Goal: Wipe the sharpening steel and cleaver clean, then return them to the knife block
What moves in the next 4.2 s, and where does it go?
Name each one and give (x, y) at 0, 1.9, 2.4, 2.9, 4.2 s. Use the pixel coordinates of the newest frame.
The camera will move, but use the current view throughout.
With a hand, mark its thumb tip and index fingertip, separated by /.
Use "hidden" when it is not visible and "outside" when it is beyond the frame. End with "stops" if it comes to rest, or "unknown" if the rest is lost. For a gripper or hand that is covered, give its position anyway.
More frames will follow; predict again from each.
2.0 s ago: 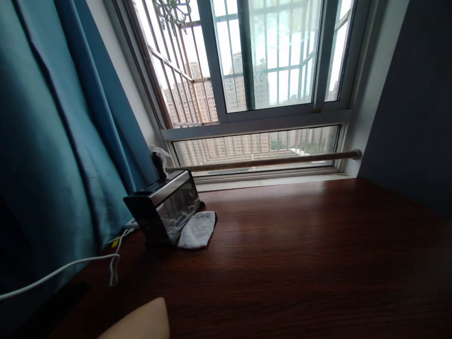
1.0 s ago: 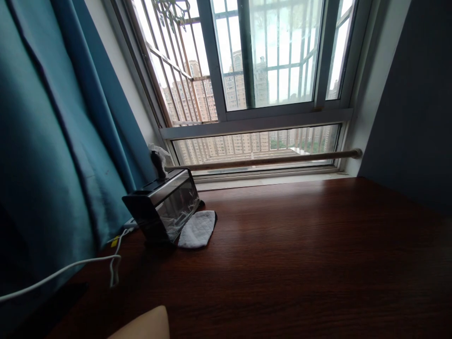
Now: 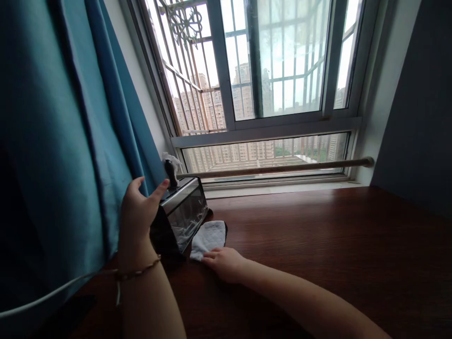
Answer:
black knife block: (178, 217) (233, 205) (303, 207) (310, 208) (310, 208)
gray and black cloth: hidden (278, 286) (278, 286) (278, 286) (349, 179)
left hand: (167, 181)/(144, 177) (274, 194)/(243, 190) (300, 197)/(283, 185) (270, 249)/(268, 240) (283, 190)/(280, 199)

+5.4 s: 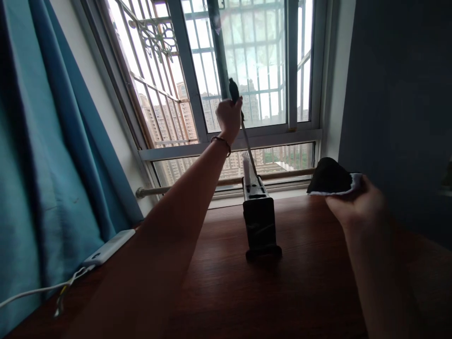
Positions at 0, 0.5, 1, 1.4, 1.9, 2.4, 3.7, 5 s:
gray and black cloth: (333, 181) (264, 203) (269, 201) (272, 200) (270, 201) (268, 202) (302, 189) (278, 198)
black-handled sharpening steel: (244, 130) (235, 173) (256, 199) (262, 204) (266, 207) (259, 214) (238, 214) (232, 215)
left hand: (240, 95)/(237, 111) (195, 169)/(202, 179) (227, 196)/(228, 216) (235, 215)/(231, 228) (239, 220)/(237, 223) (242, 225)/(239, 240) (206, 226)/(205, 235) (201, 232)/(196, 233)
right hand: (360, 174)/(351, 165) (279, 198)/(272, 190) (279, 198)/(275, 193) (280, 196)/(278, 195) unknown

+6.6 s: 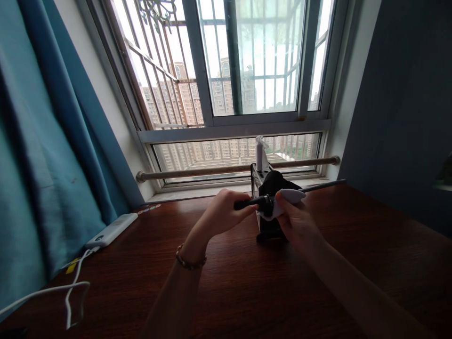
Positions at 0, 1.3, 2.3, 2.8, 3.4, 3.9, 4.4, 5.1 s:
gray and black cloth: (280, 193) (284, 207) (276, 206) (278, 208) (273, 206) (285, 190) (268, 208) (287, 200)
black-handled sharpening steel: (282, 196) (292, 188) (270, 177) (275, 182) (269, 182) (262, 184) (256, 172) (264, 198)
left hand: (258, 208)/(250, 215) (266, 214)/(259, 217) (253, 189)/(263, 199) (256, 193)/(268, 204) (260, 201)/(254, 207) (253, 200)/(248, 209) (244, 184)/(246, 197) (244, 213)/(231, 223)
right hand: (276, 194)/(280, 193) (278, 192)/(277, 198) (278, 191)/(273, 194) (275, 194)/(274, 195) (272, 195)/(270, 196) (270, 204)/(268, 209) (264, 204)/(262, 211) (289, 185)/(285, 185)

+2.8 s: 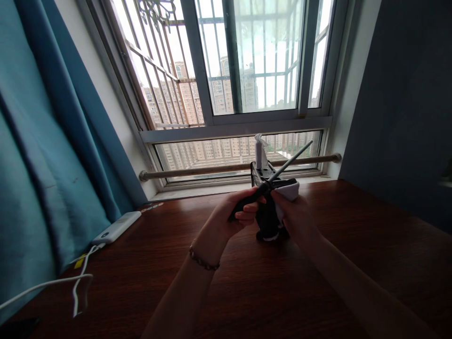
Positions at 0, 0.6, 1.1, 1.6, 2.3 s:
gray and black cloth: (275, 205) (270, 203) (282, 187) (265, 205) (284, 197)
black-handled sharpening steel: (272, 179) (266, 180) (260, 182) (253, 170) (261, 196)
left hand: (253, 190)/(264, 201) (258, 198)/(252, 205) (251, 198)/(246, 207) (241, 181)/(244, 195) (241, 209)/(228, 220)
right hand: (272, 191)/(272, 192) (269, 193)/(268, 193) (267, 201)/(266, 207) (262, 201)/(260, 208) (286, 183)/(282, 182)

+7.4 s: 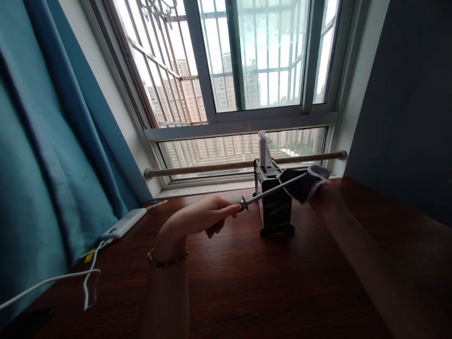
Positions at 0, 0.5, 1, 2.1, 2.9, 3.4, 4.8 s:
gray and black cloth: (304, 183) (295, 191) (248, 241) (235, 270) stops
black-handled sharpening steel: (260, 197) (240, 170) (198, 200) (212, 206) (226, 208) (193, 182) (252, 129)
left hand: (243, 208)/(236, 225) (179, 171)/(204, 160) (162, 160)/(160, 176) (210, 169)/(201, 178) (234, 174)/(225, 182) (167, 166)/(157, 186) (247, 91)/(233, 107)
right hand: (307, 171)/(310, 173) (298, 178)/(300, 181) (251, 224)/(252, 231) (234, 268)/(240, 274) stops

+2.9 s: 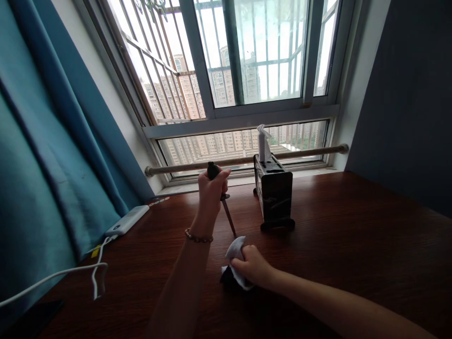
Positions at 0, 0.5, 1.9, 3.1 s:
black-handled sharpening steel: (225, 203) (188, 177) (249, 123) (270, 143)
left hand: (232, 169)/(222, 177) (160, 161)/(151, 182) (243, 83)/(229, 100) (277, 135)/(268, 134)

